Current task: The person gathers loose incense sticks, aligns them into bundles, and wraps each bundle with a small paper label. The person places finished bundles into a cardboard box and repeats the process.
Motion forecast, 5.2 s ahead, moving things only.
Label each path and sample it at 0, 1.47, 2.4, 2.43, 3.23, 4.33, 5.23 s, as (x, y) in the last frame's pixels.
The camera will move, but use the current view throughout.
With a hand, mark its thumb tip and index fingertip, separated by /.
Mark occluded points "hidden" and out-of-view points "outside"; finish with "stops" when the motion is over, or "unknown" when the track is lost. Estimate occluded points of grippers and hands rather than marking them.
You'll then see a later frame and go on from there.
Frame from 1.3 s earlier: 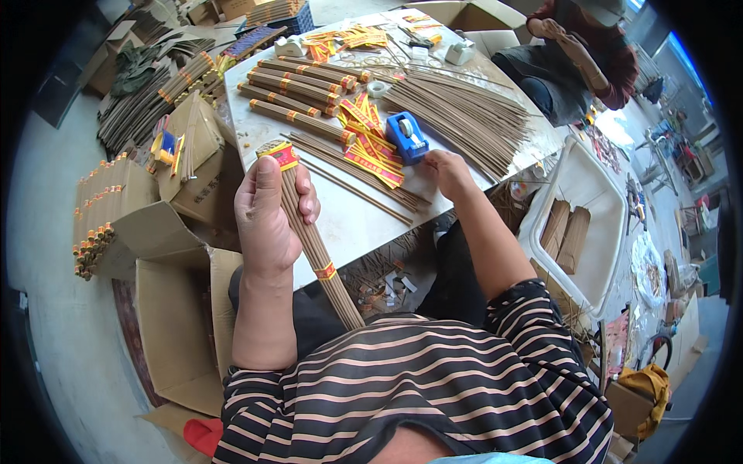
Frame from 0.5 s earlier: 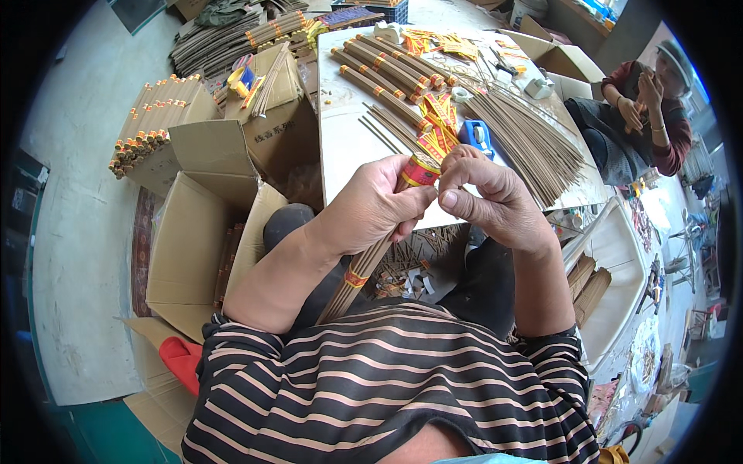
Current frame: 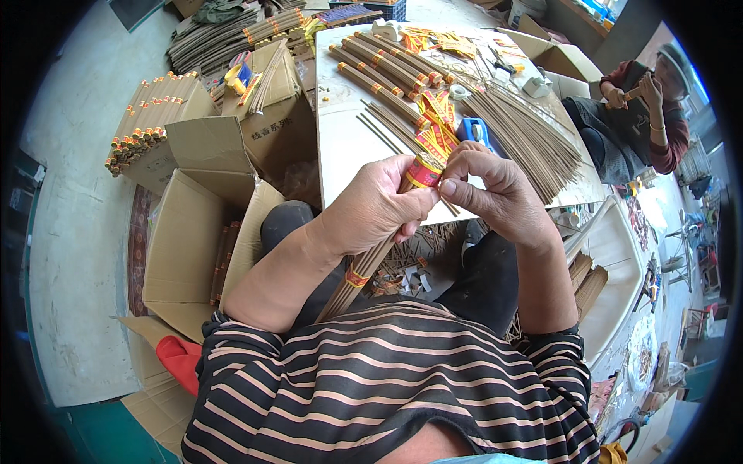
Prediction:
banded bundle of incense sticks: (375, 249) (378, 247) (392, 246) (391, 246) (405, 237) (369, 103) (464, 140)
left hand: (442, 193)/(433, 188) (440, 198)/(434, 191) (423, 169)/(444, 150) (422, 169)/(444, 149) (422, 156)/(455, 137) outside (370, 191)/(380, 170)
right hand: (443, 191)/(446, 191) (435, 188)/(457, 192) (439, 207)/(454, 193) (438, 208)/(454, 193) (442, 209)/(435, 180) (412, 246)/(385, 222) (491, 94)/(480, 112)

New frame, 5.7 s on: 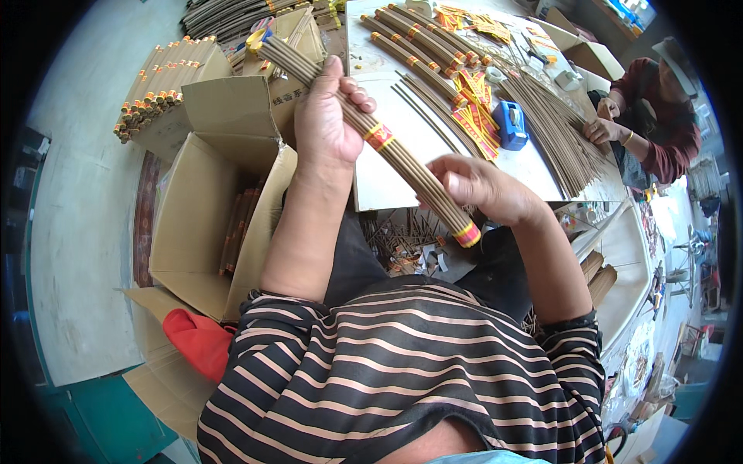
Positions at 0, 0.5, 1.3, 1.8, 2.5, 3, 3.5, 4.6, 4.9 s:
banded bundle of incense sticks: (374, 132) (385, 150) (410, 156) (430, 141) (434, 120) (444, 120) (439, 121) (431, 118) (429, 118)
left hand: (335, 57)/(340, 76) (329, 47)/(336, 69) (363, 24)/(356, 57) (461, 20)/(446, 12) (496, 70)/(472, 22) (523, 103)/(489, 84) (501, 92)/(467, 100) (490, 56)/(466, 38) (481, 69)/(465, 45)
right hand: (438, 181)/(422, 178) (412, 231)/(424, 236) (408, 214)/(424, 204) (396, 166)/(413, 164) (389, 146)/(396, 127) (408, 148)/(413, 122) (402, 143)/(407, 128) (398, 134)/(411, 109) (393, 131)/(407, 109)

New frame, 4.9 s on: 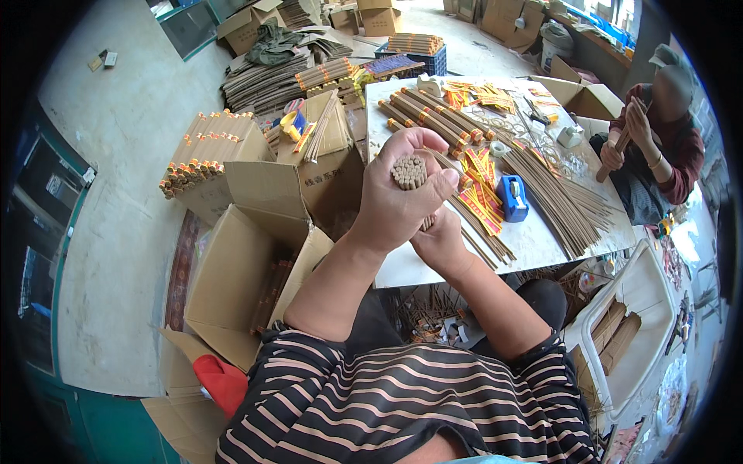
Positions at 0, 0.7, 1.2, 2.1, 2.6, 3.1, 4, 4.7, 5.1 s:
banded bundle of incense sticks: (421, 209) (409, 205) (392, 320) (415, 322) (396, 303) (394, 295) (396, 296) (396, 299) (389, 308)
left hand: (452, 165)/(439, 145) (454, 182)/(440, 176) (462, 290)/(469, 270) (446, 272)/(451, 301) (430, 257)/(433, 285) (424, 253)/(428, 283) (426, 256)/(430, 284) (428, 258)/(431, 286) (421, 255)/(428, 284)
right hand: (398, 218)/(409, 199) (395, 241)/(397, 196) (455, 247)/(456, 248) (460, 276)/(446, 263) (484, 202)/(491, 201) (481, 185)/(486, 184) (467, 206)/(475, 209) (476, 202)/(479, 203) (487, 198)/(490, 199)

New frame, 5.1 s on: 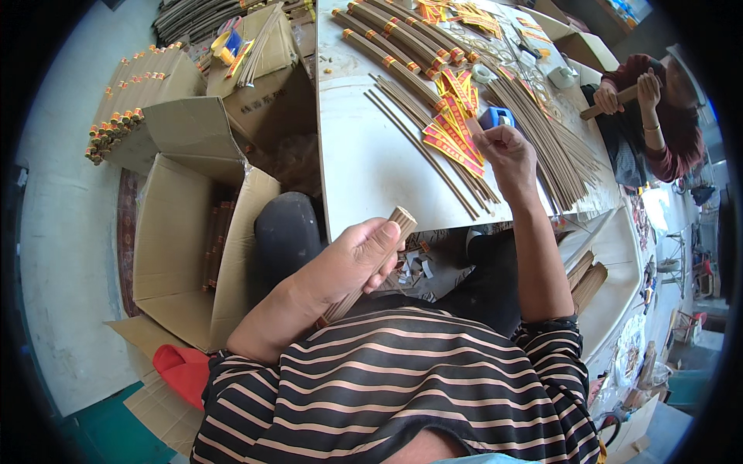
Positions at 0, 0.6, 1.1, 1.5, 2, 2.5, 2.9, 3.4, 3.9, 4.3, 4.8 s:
banded bundle of incense sticks: (354, 290) (359, 317) (355, 336) (364, 330) (352, 318) (328, 219) (376, 215) (387, 274) (367, 275) (362, 293) (380, 292)
short red and yellow label scrap: (474, 128) (409, 267) (439, 285) (434, 273) (448, 235) (435, 142) hidden hidden hidden hidden hidden
left hand: (396, 222)/(402, 251) (393, 242)/(408, 260) (413, 262)/(421, 262) (428, 279)/(429, 259) (407, 231)/(417, 222) (257, 29)/(321, 37) (337, 82)/(328, 84) (356, 127)/(351, 111) (352, 181)/(346, 162) (327, 212)/(332, 157) (404, 250)/(381, 153)
right hand: (474, 136)/(476, 137) (408, 279)/(413, 268) (446, 285)/(441, 290) (438, 285)/(433, 291) (449, 245)/(447, 255) (412, 145)/(420, 116) (355, 224)/(376, 210) (341, 260)/(354, 249) (329, 261)/(341, 244) (322, 269)/(334, 252) (340, 269)/(342, 232)

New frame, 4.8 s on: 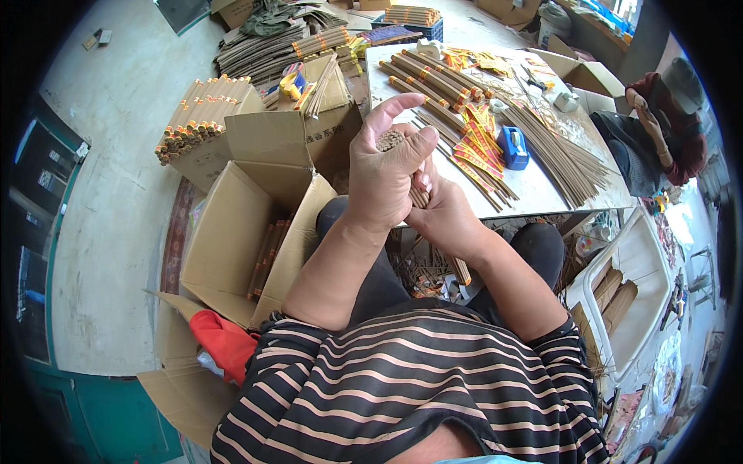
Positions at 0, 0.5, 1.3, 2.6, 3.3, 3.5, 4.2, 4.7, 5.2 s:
banded bundle of incense sticks: (424, 203) (431, 196) (431, 196) (374, 271) (381, 279) (384, 285) (392, 294) stops
long red and yellow paper label: hidden hidden hidden (472, 166) (445, 246) (437, 259) (451, 271) (455, 273) (458, 271)
left hand: (434, 131)/(421, 102) (443, 116)/(425, 83) (468, 160)/(449, 159) (421, 244)/(410, 247) (432, 245)/(427, 243) (433, 255)/(427, 249) (442, 270)/(436, 258) (423, 236)/(435, 262) (425, 233)/(436, 261)
right hand: (395, 200)/(397, 177) (408, 194)/(409, 179) (412, 200)/(410, 185) (471, 166)/(478, 156) (430, 224)/(433, 230) (419, 241)/(425, 247) (429, 247)/(442, 259) (431, 249)/(443, 261) (430, 254)/(446, 256)

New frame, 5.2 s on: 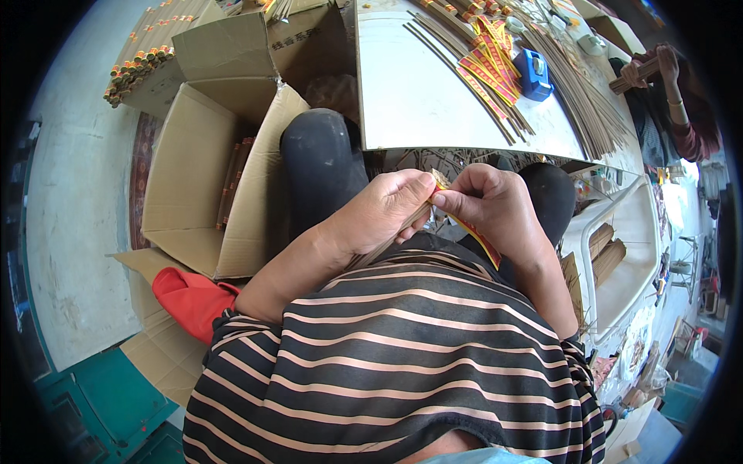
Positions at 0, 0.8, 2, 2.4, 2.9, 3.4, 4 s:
banded bundle of incense sticks: (381, 244) (393, 232) (418, 253) (419, 252) (417, 252) (416, 247) (410, 242)
long red and yellow paper label: (468, 226) (446, 170) (454, 205) (454, 205) (462, 210) (469, 226) (459, 210)
left hand: (430, 172)/(440, 206) (429, 175)/(432, 184) (475, 219)/(448, 173) (471, 210)/(459, 185) (459, 212)/(464, 186) (444, 184)/(458, 183) (449, 192)/(467, 195)
right hand: (433, 199)/(452, 201) (437, 194)/(445, 188) (470, 244)/(460, 223) (467, 239)/(459, 213) (467, 230)/(454, 210) (477, 239)/(458, 220) (465, 238)/(453, 223)

